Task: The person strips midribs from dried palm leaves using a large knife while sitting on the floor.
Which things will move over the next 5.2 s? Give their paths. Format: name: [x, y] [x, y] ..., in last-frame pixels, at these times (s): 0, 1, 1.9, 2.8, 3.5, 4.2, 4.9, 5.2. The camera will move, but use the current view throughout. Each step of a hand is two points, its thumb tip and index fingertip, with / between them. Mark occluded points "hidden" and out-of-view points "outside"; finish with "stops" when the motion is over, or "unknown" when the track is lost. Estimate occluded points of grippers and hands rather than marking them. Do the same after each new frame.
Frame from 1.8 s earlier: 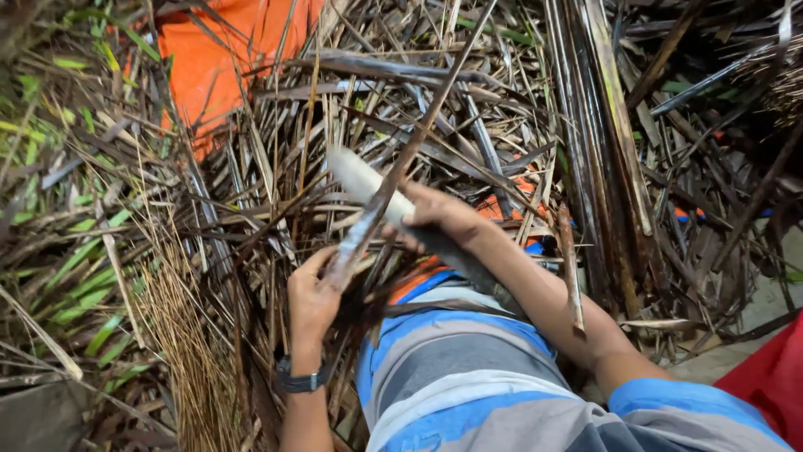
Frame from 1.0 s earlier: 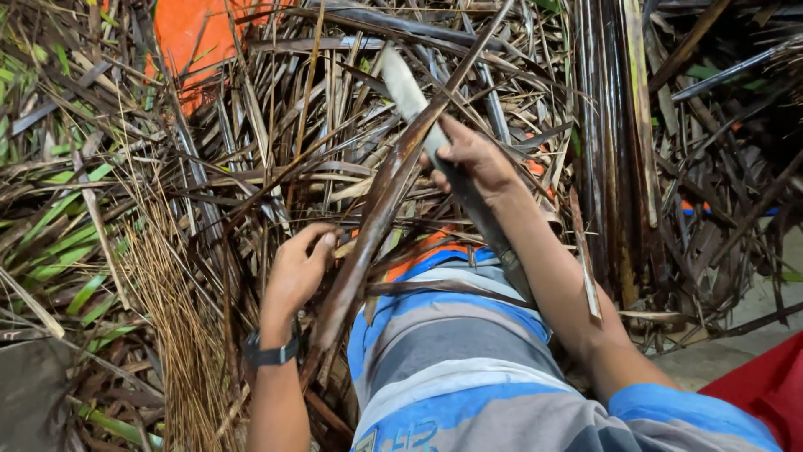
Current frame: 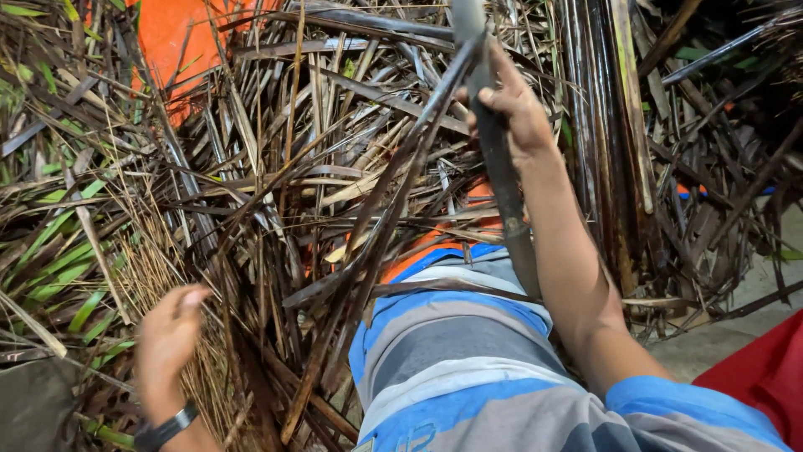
large machete knife: [492, 136] [567, 54] [410, 195] [413, 210] [411, 217] [444, 163] [438, 174] [464, 150]
brown dried palm leaf with midrib: [458, 65] [414, 104] [372, 132] [369, 149] [368, 159] [390, 130] [379, 130] [393, 108]
left hand: [199, 295]/[208, 290] [252, 275]/[268, 274] [321, 198]/[336, 195] [329, 222]/[348, 223] [331, 222]/[349, 221] [333, 236]/[347, 239] [321, 241]/[332, 238] [316, 257]/[329, 256]
right hand: [474, 97]/[485, 38] [536, 25]/outside [400, 179]/[381, 137] [393, 198]/[368, 143] [397, 204]/[368, 155] [431, 163]/[411, 99] [432, 178]/[405, 111] [458, 148]/[444, 77]

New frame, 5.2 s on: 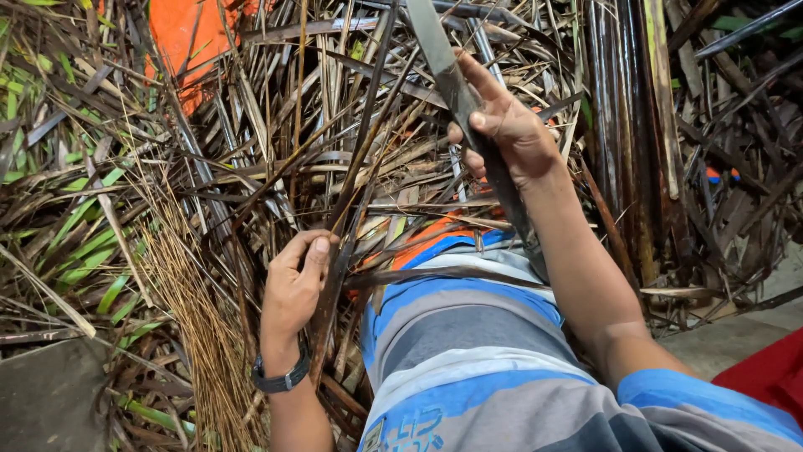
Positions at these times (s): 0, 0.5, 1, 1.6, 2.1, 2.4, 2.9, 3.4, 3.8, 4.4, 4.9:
large machete knife: [477, 132] [431, 190] [477, 124] [472, 138] [467, 138] [497, 112] [523, 93] [552, 75] [555, 90] [430, 180] [427, 180]
brown dried palm leaf with midrib: [401, 88] [389, 112] [398, 86] [401, 85] [400, 89] [410, 74] [412, 72] [411, 70] [377, 99] [381, 115] hidden
left hand: [325, 244]/[339, 243] [327, 240]/[343, 243] [315, 268]/[331, 277] [308, 272]/[324, 273] [306, 278]/[319, 278] [287, 296]/[300, 292] [263, 314]/[276, 317] [239, 332]/[253, 332] [233, 295]/[241, 288] [360, 168]/[357, 169] [487, 341]/[518, 317]
right hand: [470, 129]/[456, 53] [423, 186]/[388, 127] [475, 128]/[461, 52] [473, 148]/[450, 69] [468, 146]/[447, 71] [501, 113]/[484, 39] [524, 92]/[522, 13] [555, 71]/outside [548, 75]/outside [419, 168]/[392, 121] [416, 175]/[393, 140]

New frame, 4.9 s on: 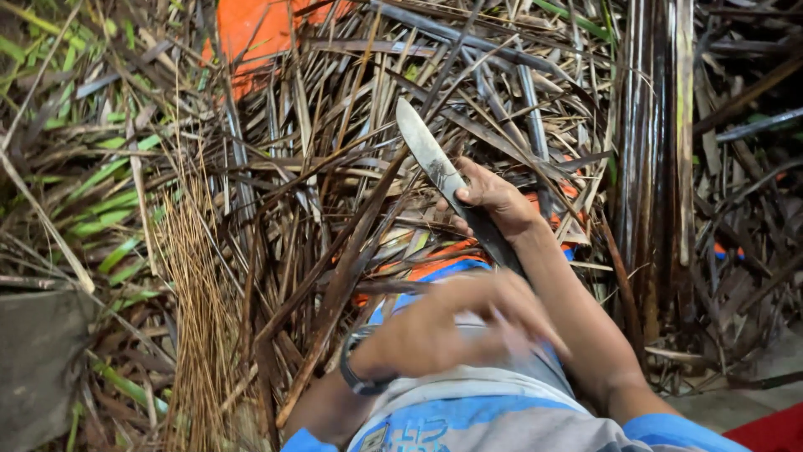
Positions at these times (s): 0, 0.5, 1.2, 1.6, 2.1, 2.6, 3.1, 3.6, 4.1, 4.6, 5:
large machete knife: [464, 201] [462, 206] [458, 227] [498, 173] [443, 235] [441, 234] [483, 183] [483, 193] [453, 222] [454, 233] [515, 189]
brown dried palm leaf with midrib: hidden hidden [440, 155] [425, 170] [420, 172] [423, 168] [422, 164] [423, 167] [436, 152] [403, 156] [381, 169]
left hand: [528, 350]/[558, 333] [487, 336]/[511, 328] [403, 198]/[413, 226] [390, 217]/[406, 233] [390, 203]/[408, 210] [391, 209]/[410, 217] [390, 213]/[407, 211] [392, 224]/[411, 223] [391, 216]/[404, 210] [395, 229]/[399, 221] [324, 251]/[333, 236]
right hand: [456, 194]/[439, 158] [458, 197]/[443, 161] [446, 210]/[425, 167] [500, 170]/[479, 120] [435, 222]/[416, 178] [440, 223]/[415, 177] [477, 188]/[469, 134] [476, 181]/[466, 136] [449, 207]/[427, 169] [437, 229]/[414, 189] [498, 183]/[489, 143]

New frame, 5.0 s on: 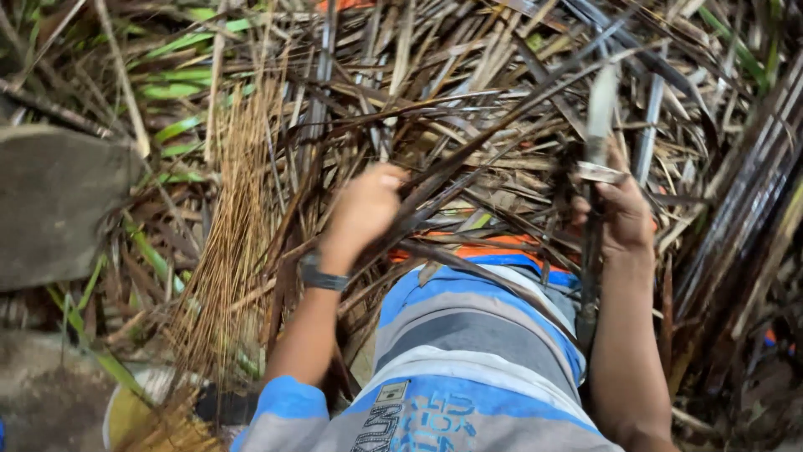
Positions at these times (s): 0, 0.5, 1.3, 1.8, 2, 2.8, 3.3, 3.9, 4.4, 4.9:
large machete knife: [593, 201] [523, 213] [549, 221] [549, 221] [549, 221] [549, 221] [549, 221] [549, 221] [549, 221] [558, 206]
yellow-green palm leaf: outside outside outside outside outside outside [661, 79] [666, 78] [648, 64] [580, 48]
left hand: [391, 187]/[405, 176] [422, 164]/[429, 142] [504, 183]/[500, 178] [514, 181]/[509, 171] [518, 184]/[509, 175] [534, 202]/[528, 195] [597, 209]/[590, 211] [569, 210]/[566, 207] [541, 184]/[539, 183] [504, 151]/[516, 160]
right hand: [596, 186]/[603, 141] [544, 185]/[553, 149] [634, 180]/[629, 173] [736, 225]/[737, 222] outside outside [605, 163]/[609, 142] [601, 157]/[608, 141] [581, 169]/[589, 153] [572, 174]/[571, 169]

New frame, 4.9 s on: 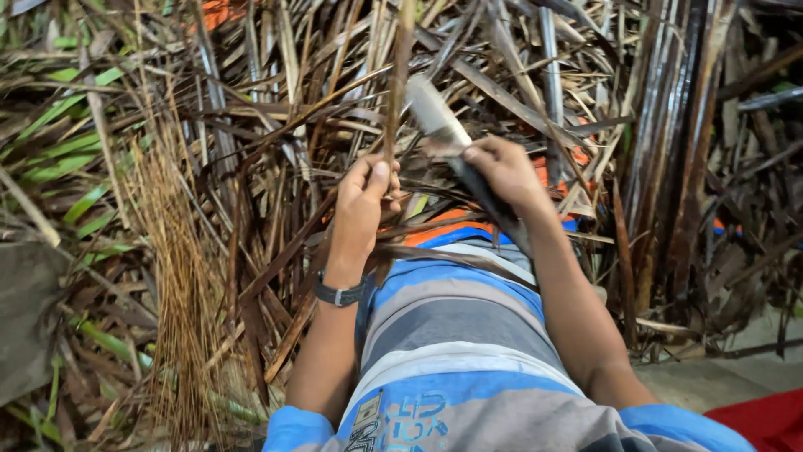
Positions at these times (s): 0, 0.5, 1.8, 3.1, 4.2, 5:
large machete knife: [477, 180] [443, 175] [433, 176] [456, 207] [481, 124] [410, 154]
yellow-green palm leaf: [404, 44] [427, 52] [443, 61] [496, 9] [455, 46] [469, 49]
left hand: [382, 163]/[398, 167] [396, 157]/[403, 164] [398, 177]/[400, 185] [389, 207]/[394, 205] [389, 157]/[386, 149] [381, 154]/[392, 141]
right hand: [468, 155]/[466, 149] [433, 155]/[418, 127] [428, 161]/[420, 135] [464, 208]/[451, 179] [473, 104]/[454, 72] [420, 162]/[395, 122]

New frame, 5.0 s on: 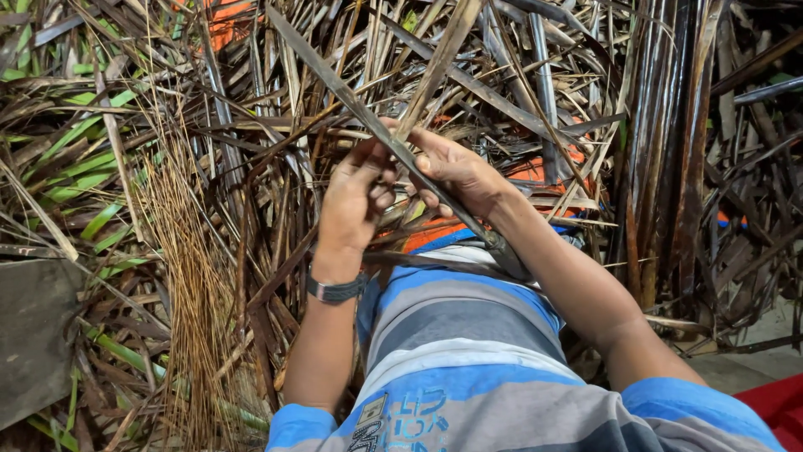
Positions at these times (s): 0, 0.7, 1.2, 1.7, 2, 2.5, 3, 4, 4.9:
large machete knife: [408, 157] [438, 134] [399, 159] [401, 168] [461, 134] [404, 167] [471, 138] [446, 136] [460, 132]
yellow-green palm leaf: [449, 44] [456, 51] [445, 56] [437, 56] [456, 57] [446, 60] [476, 50] [462, 44] [462, 66]
left hand: [378, 157]/[388, 144] [384, 164]/[391, 154] [382, 170]/[376, 159] [380, 169]/[386, 155] [381, 181]/[395, 160] [375, 168]/[373, 186] [388, 194]/[391, 177] [376, 160]/[391, 153] [364, 206]/[374, 207]
right hand: [414, 161]/[390, 124] [441, 136]/[427, 95] [412, 172]/[392, 122] [406, 171]/[394, 124] [457, 126]/[447, 78] [419, 187]/[387, 129] [465, 141]/[465, 81] [453, 138]/[436, 104] [461, 140]/[440, 89]

